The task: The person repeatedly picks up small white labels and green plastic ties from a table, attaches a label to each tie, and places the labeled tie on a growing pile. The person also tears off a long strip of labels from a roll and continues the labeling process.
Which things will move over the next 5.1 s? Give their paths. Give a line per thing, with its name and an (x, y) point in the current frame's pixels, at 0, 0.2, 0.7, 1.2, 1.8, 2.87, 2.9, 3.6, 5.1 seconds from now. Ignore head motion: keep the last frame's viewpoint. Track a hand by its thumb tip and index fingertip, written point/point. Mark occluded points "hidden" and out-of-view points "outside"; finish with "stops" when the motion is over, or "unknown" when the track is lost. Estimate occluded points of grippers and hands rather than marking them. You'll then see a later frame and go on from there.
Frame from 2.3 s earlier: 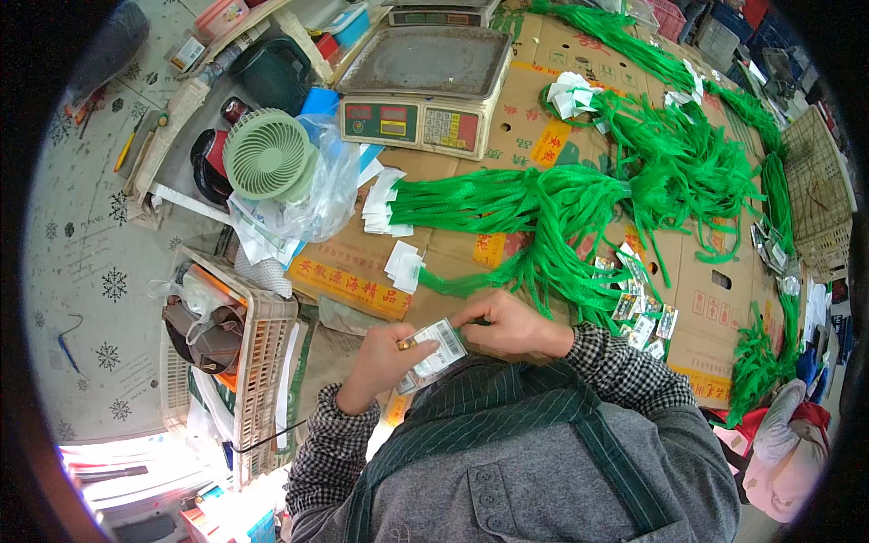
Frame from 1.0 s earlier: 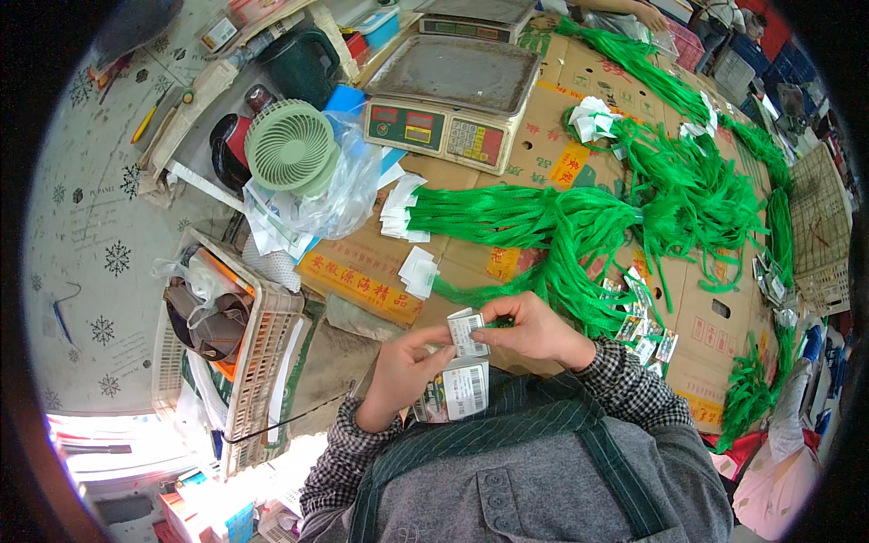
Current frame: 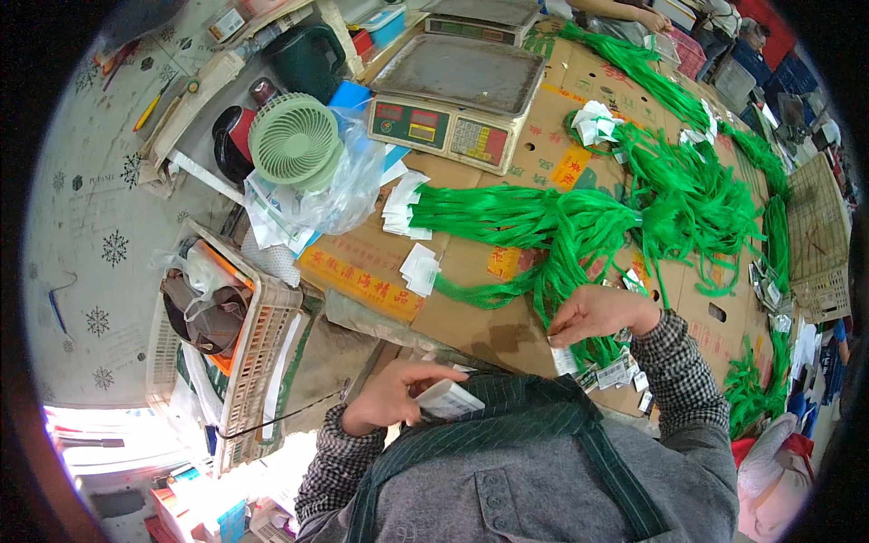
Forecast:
strip of barcode labels: (448, 400) (439, 371) (435, 371) (444, 387) (428, 345) (431, 347) (431, 347) (438, 392) (449, 389)
green mesh tie with white tag: hidden hidden hidden (436, 280) (466, 309) (471, 315) (470, 315) (482, 302) (584, 355)
left hand: (446, 397)/(460, 385) (438, 368)/(438, 365) (428, 355)/(430, 357) (443, 379)/(445, 365) (425, 339)/(419, 340) (433, 340)/(428, 344) (433, 340)/(428, 344) (434, 347)/(435, 322) (442, 387)/(445, 384)
right hand: (557, 345)/(561, 343) (488, 367)/(478, 347) (447, 360)/(455, 362) (441, 289)/(445, 277) (460, 315)/(449, 306) (462, 326)/(455, 318) (460, 328)/(455, 320) (471, 305)/(471, 301) (558, 346)/(550, 326)

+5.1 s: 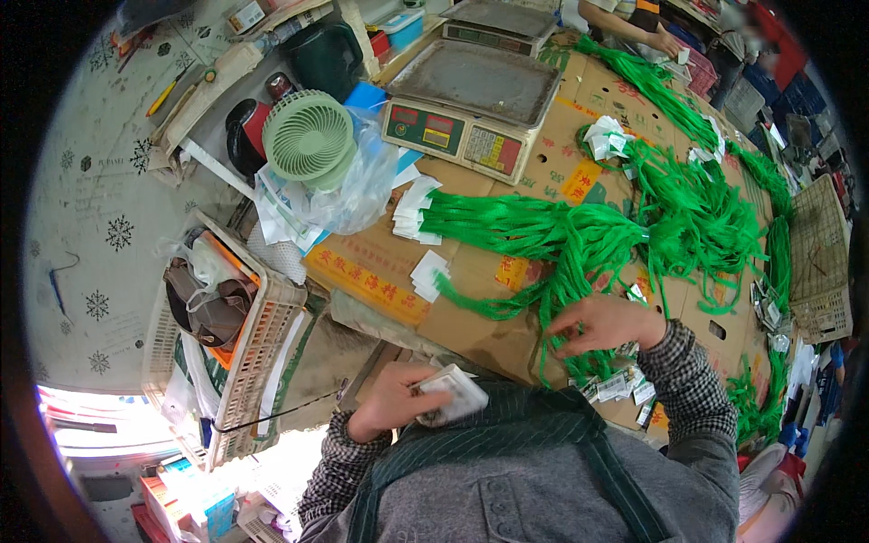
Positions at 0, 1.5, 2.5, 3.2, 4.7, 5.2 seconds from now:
strip of barcode labels: (452, 395) (428, 371) (430, 349) (430, 350) (448, 393) (449, 404)
green mesh tie with white tag: hidden (450, 257) (472, 318) (471, 319) (467, 326) (554, 346)
left hand: (445, 393)/(448, 389) (426, 359)/(429, 345) (430, 342)/(422, 344) (432, 340)/(425, 344) (440, 336)/(442, 333) (451, 388)/(459, 382)
right hand: (561, 356)/(554, 337) (454, 263)/(453, 266) (460, 325)/(450, 317) (459, 330)/(452, 324) (462, 327)/(461, 317) (524, 323)/(530, 327)

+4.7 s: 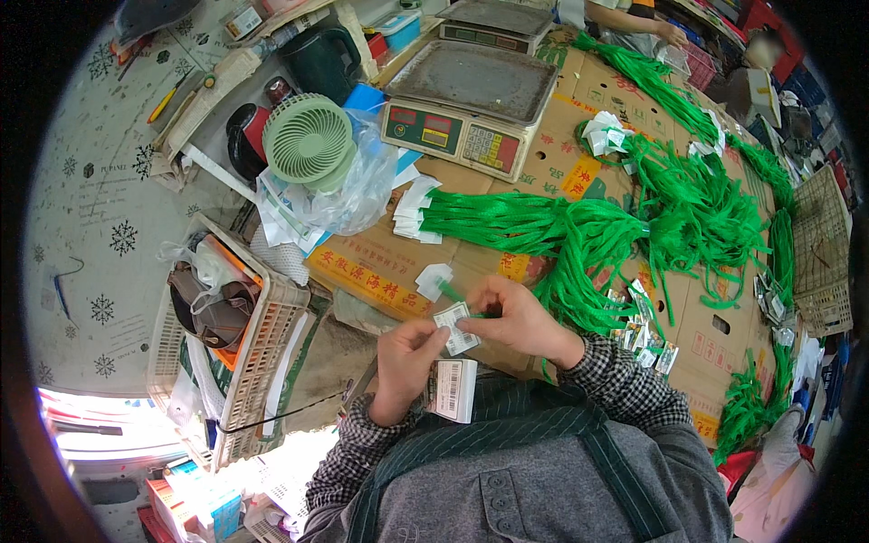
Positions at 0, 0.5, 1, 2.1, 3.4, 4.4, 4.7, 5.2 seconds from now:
strip of barcode labels: (451, 390) (452, 401) (430, 392) (432, 373) (441, 378) (454, 375) stops
green mesh tie with white tag: (470, 323) (557, 343) hidden hidden hidden hidden hidden hidden
green mesh tie with white tag: hidden hidden (441, 280) (465, 309) (472, 307) (460, 315) (464, 311) (453, 314)
left hand: (443, 333)/(445, 330) (454, 385)/(462, 379) (430, 398)/(437, 381) (435, 360)/(443, 347) (447, 338)/(450, 338) (455, 336)/(457, 333) (451, 335)/(457, 333) (464, 333)/(471, 330)
right hand: (464, 324)/(464, 314) (527, 320)/(533, 324) (447, 284)/(451, 275) (469, 306)/(461, 302) (474, 303)/(468, 299) (464, 317)/(460, 310) (464, 304)/(463, 306) (462, 309)/(466, 300)

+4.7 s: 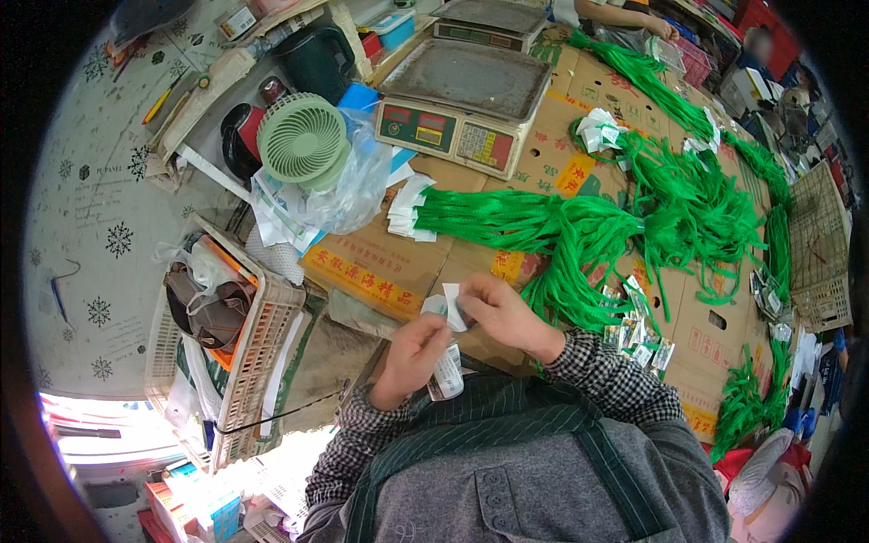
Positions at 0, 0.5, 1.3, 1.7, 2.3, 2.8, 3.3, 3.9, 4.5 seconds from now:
strip of barcode labels: (447, 373) (453, 373) (430, 376) (441, 376) (439, 355) (439, 356) (439, 357) (386, 389) (442, 403)
green mesh tie with white tag: (459, 308) (448, 311) (465, 308) (463, 324) (471, 329) (471, 329) (473, 329) (495, 297) (484, 319)
left hand: (446, 332)/(452, 331) (459, 330)/(466, 328) (432, 363)/(436, 353) (440, 364)/(433, 367) (450, 343)/(440, 343) (449, 343)/(441, 342) (449, 343)/(441, 343) (368, 343)/(379, 354) (444, 350)/(447, 319)
right hand: (458, 301)/(457, 304) (457, 307)/(461, 298) (469, 307)/(466, 304) (469, 326)/(464, 321) (472, 338)/(460, 331) (470, 341)/(458, 334) (469, 343)/(459, 334) (490, 303)/(488, 294) (477, 328)/(472, 316)

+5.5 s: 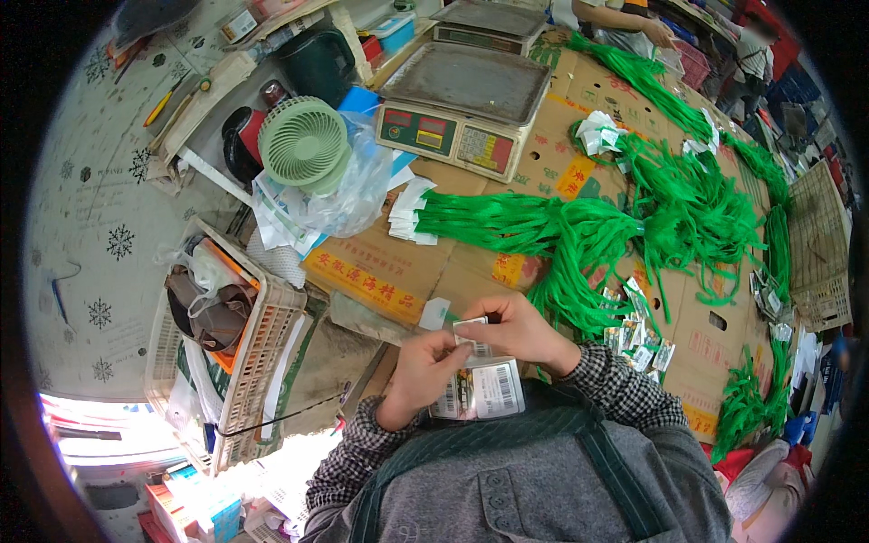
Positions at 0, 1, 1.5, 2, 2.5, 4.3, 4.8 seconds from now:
strip of barcode labels: (481, 391) (428, 375) (440, 379) (443, 382) (447, 366) (421, 415) (426, 407)
green mesh tie with white tag: (443, 316) (453, 309) (467, 322) (464, 336) (462, 338) (482, 320) (475, 336)
left hand: (465, 346)/(467, 348) (424, 360)/(430, 342) (438, 359)/(434, 366) (441, 364)/(444, 359) (447, 359)/(429, 368) (447, 374)/(445, 369) (458, 348)/(460, 342)
right hand: (462, 332)/(459, 327) (454, 317)/(460, 312) (472, 320)/(469, 322) (466, 336)/(463, 338) (466, 342)/(458, 337) (482, 327)/(477, 317) (468, 340)/(461, 334)

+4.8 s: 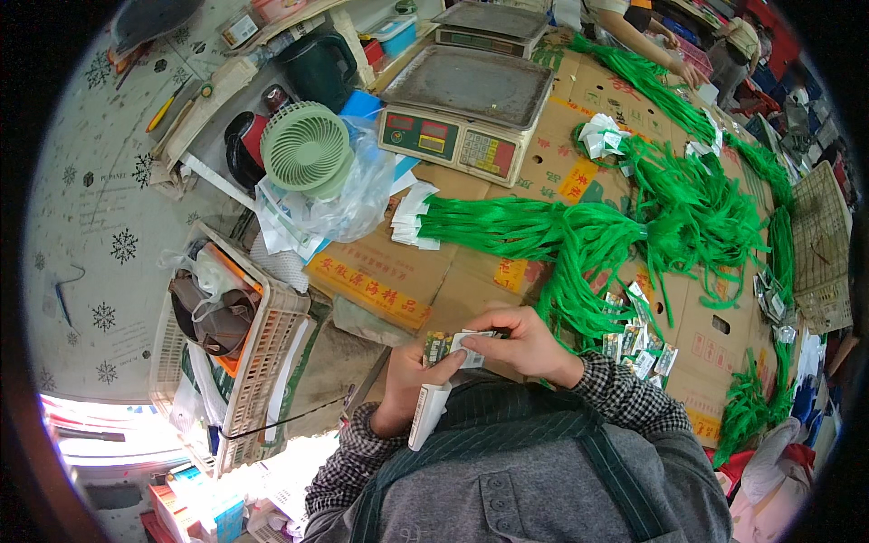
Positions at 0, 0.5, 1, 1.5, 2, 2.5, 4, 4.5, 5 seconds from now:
strip of barcode labels: (428, 413) (439, 406) (433, 412) (438, 402) (448, 404) (442, 403) (270, 377) (390, 386) (415, 373)
green mesh tie with white tag: (477, 343) (476, 344) (473, 364) (482, 344) (471, 345) (468, 347) hidden hidden hidden
bundle of green mesh ties with white tags: (504, 228) (504, 228) (504, 228) (504, 228) (504, 228) (504, 228) (504, 228) (517, 253) (503, 257)
left hand: (459, 354)/(462, 348) (439, 337)/(451, 346) (464, 348)/(471, 359) (451, 344)/(458, 342) (456, 344)/(457, 346) (452, 342)/(453, 351) (149, 362)/(143, 355) (381, 376)/(386, 363) (407, 365)/(407, 366)
right hand: (470, 346)/(463, 341) (470, 346)/(463, 339) (469, 361)/(454, 345) (477, 332)/(475, 326) (473, 326)/(472, 314) (455, 335)/(454, 333) (516, 303)/(521, 301) (460, 275)/(457, 254) (460, 277)/(458, 263)

